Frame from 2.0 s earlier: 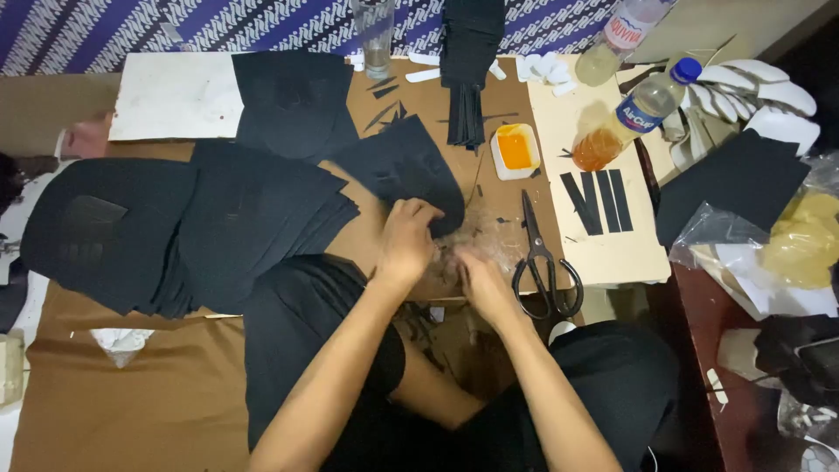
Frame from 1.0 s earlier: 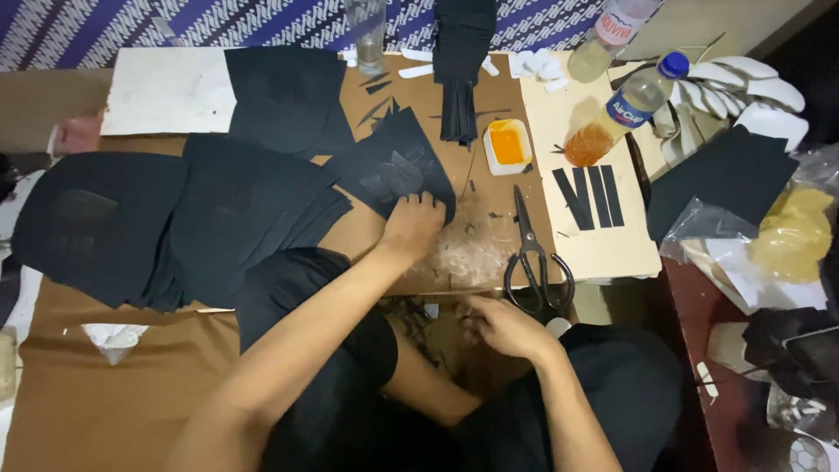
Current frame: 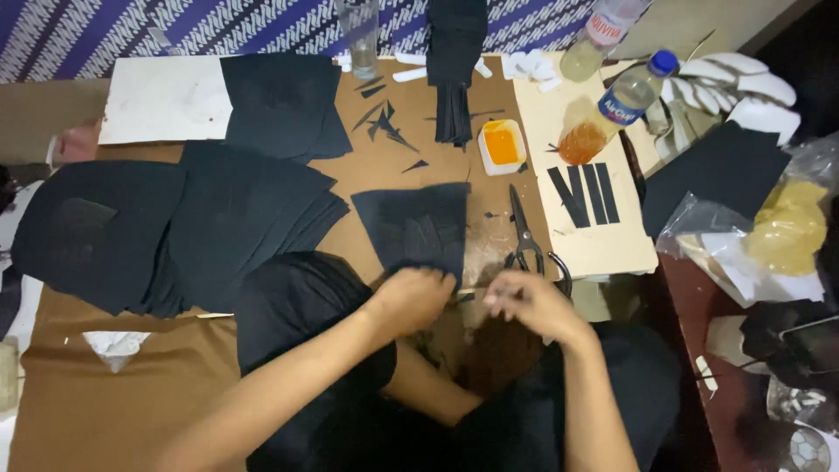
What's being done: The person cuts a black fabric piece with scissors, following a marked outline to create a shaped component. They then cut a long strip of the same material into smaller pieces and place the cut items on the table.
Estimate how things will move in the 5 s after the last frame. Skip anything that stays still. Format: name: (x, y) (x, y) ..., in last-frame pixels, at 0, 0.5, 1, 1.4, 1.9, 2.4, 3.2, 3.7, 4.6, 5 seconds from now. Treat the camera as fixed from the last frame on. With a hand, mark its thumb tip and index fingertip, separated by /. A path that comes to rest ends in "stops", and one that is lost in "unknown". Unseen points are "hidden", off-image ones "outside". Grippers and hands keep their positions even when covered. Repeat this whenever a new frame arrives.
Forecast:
black scissors: (527, 246) (527, 246) (527, 246) (527, 246) (527, 246) (527, 246) (524, 248) (478, 328) (453, 327) (455, 327)
short black trim strip: (480, 292) (454, 229) (447, 232) stops
left hand: (433, 307)/(443, 284) (417, 269)/(429, 243) (416, 274)/(429, 245) (416, 263)/(428, 242) (425, 257)/(438, 235) (429, 257)/(438, 235) (436, 272)/(447, 250) (432, 280)/(445, 256) stops
right hand: (488, 303)/(485, 298) (459, 229)/(464, 223) (452, 230)/(455, 222) (452, 231)/(453, 224) (460, 227)/(459, 222) (456, 228)/(464, 223) (518, 270)/(549, 264) (493, 331)/(478, 334) (432, 347)/(457, 358) (437, 344)/(462, 356)

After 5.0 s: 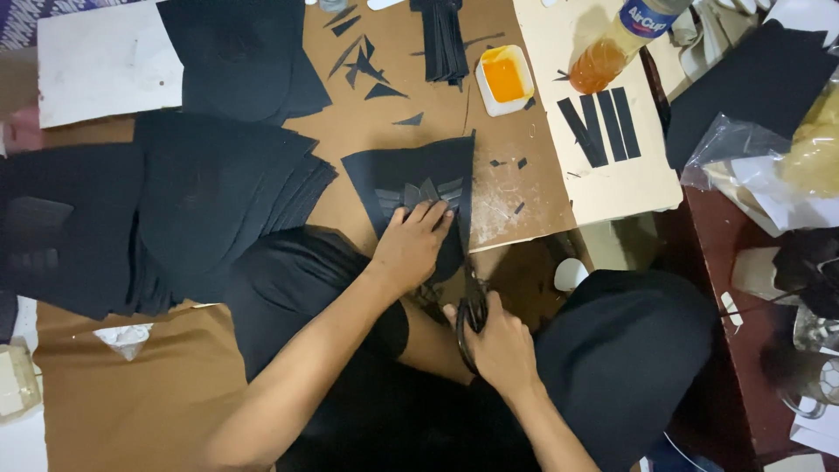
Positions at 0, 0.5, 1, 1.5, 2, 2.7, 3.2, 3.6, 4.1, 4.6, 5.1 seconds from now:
black scissors: (469, 295) (471, 298) (463, 294) (462, 294) (472, 299) (475, 184) (482, 181) (466, 190) (544, 152) (550, 165) (577, 165)
right hand: (451, 312)/(478, 320) (452, 321)/(478, 327) (441, 299)/(473, 283) (443, 295)/(447, 324) (456, 308)/(458, 328) (466, 214)/(485, 209) (465, 211)/(491, 203) (468, 219)/(481, 199) (529, 194)/(554, 166) (532, 188)/(554, 185) (550, 179)/(570, 191)

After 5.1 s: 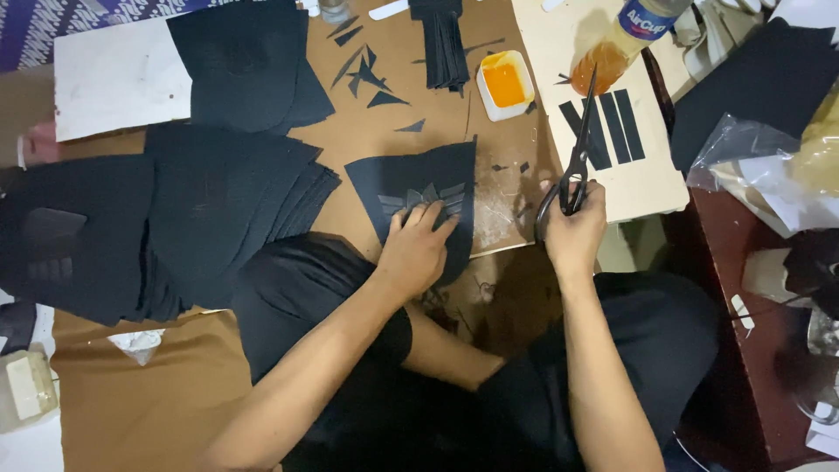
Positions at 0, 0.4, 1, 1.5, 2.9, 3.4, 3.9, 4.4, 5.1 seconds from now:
black scissors: (577, 168) (565, 185) (517, 259) (479, 285) (470, 279) (464, 273) (454, 270) stops
left hand: (441, 243)/(455, 219) (444, 236)/(459, 205) (443, 196)/(455, 193) (456, 196)/(465, 202) (453, 192)/(450, 188) stops
right hand: (550, 182)/(571, 193) (541, 187)/(550, 202) (503, 261)/(493, 279) (464, 275)/(461, 324) (451, 277)/(465, 316) (452, 282)/(469, 306) (440, 277)/(453, 305) (440, 268)/(464, 296) (453, 289)/(462, 292)

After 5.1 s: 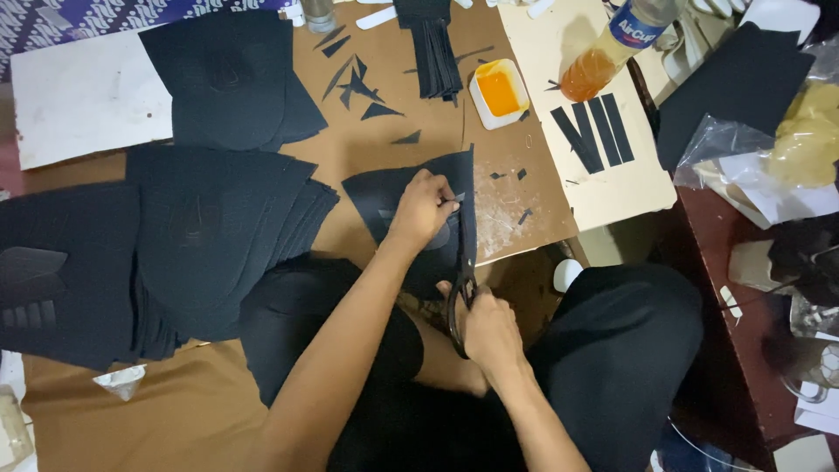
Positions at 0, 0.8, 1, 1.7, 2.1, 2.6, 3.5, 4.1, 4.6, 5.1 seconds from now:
black scissors: (464, 278) (533, 206) (487, 190) (512, 254) (478, 278) (475, 271) (467, 273) (537, 210) (517, 258) (517, 258)
left hand: (455, 206)/(449, 200) (458, 191)/(450, 193) (456, 199)/(454, 185) (457, 193)/(458, 189) (455, 195)/(451, 192) (454, 196)/(451, 192) (455, 198)/(450, 194) (463, 191)/(447, 193) (443, 177)/(440, 165) (465, 227)/(466, 201)
right hand: (466, 302)/(473, 304) (501, 225)/(524, 221) (470, 212)/(490, 206) (491, 255)/(488, 281) (456, 282)/(478, 306) (452, 288)/(477, 295) (460, 289)/(466, 296) (524, 227)/(552, 219) (511, 184)/(505, 166) (509, 200)/(504, 179)

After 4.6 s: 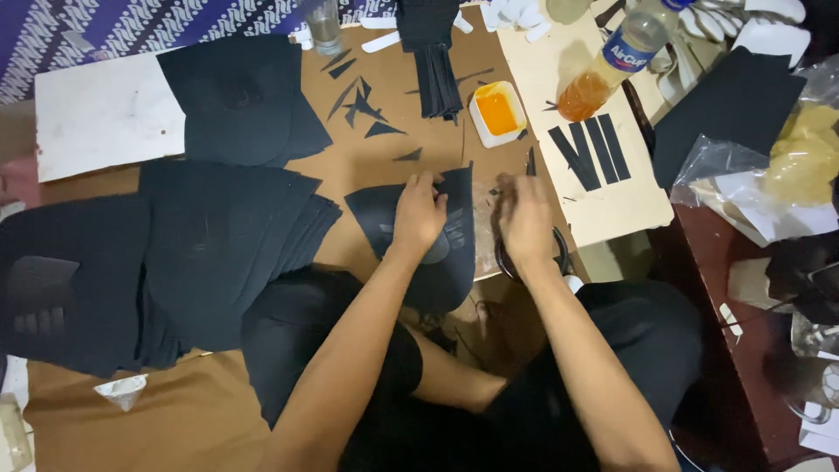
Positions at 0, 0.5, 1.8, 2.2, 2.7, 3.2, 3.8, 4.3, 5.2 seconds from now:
black fabric panel with leaf logo: (419, 231) (421, 231) (422, 241) (418, 248) (416, 248) (415, 245) (420, 244) (437, 233) (336, 272)
left hand: (443, 194)/(440, 182) (464, 242)/(465, 217) (436, 266)/(392, 221) (333, 225)/(331, 188) (298, 231)/(276, 196) (298, 233)/(273, 204) (402, 239)/(377, 243) (416, 256)/(394, 235) (304, 308)/(319, 305)
right hand: (508, 201)/(502, 184) (506, 216)/(502, 196) (451, 264)/(456, 213) (476, 188)/(489, 46) (365, 214)/(394, 154) (356, 200)/(376, 145) (435, 229)/(473, 191) (446, 232)/(482, 204) (397, 331)/(403, 301)

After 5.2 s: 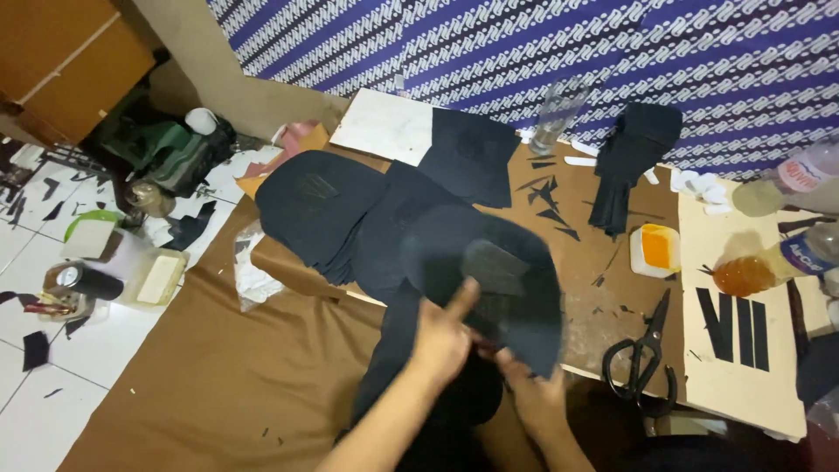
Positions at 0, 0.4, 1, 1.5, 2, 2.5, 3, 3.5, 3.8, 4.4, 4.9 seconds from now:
black fabric panel with leaf logo: (488, 282) (307, 180) (318, 206) stops
long black strip: (712, 323) (712, 323) (712, 323) (712, 323) (712, 323) (709, 311) (695, 304) (602, 294) (591, 294) (608, 270) (614, 256)
left hand: (475, 282)/(480, 289) (281, 174)/(262, 170) (325, 195)/(306, 174) (469, 158)/(431, 149) (472, 161)/(450, 127) (634, 332)/(633, 313) (604, 277)/(611, 270) (639, 288)/(633, 299) (621, 250)/(622, 262) (621, 276)/(607, 263) (624, 275)/(627, 254)
right hand: (504, 354)/(515, 338) (541, 335)/(531, 325) (536, 337)/(527, 330) (606, 322)/(591, 353) (695, 354)/(698, 357) (713, 336)/(728, 324) (713, 328)/(717, 321) (611, 325)/(611, 330) (602, 327)/(601, 326) (632, 352)/(670, 357) (660, 371)/(687, 373)

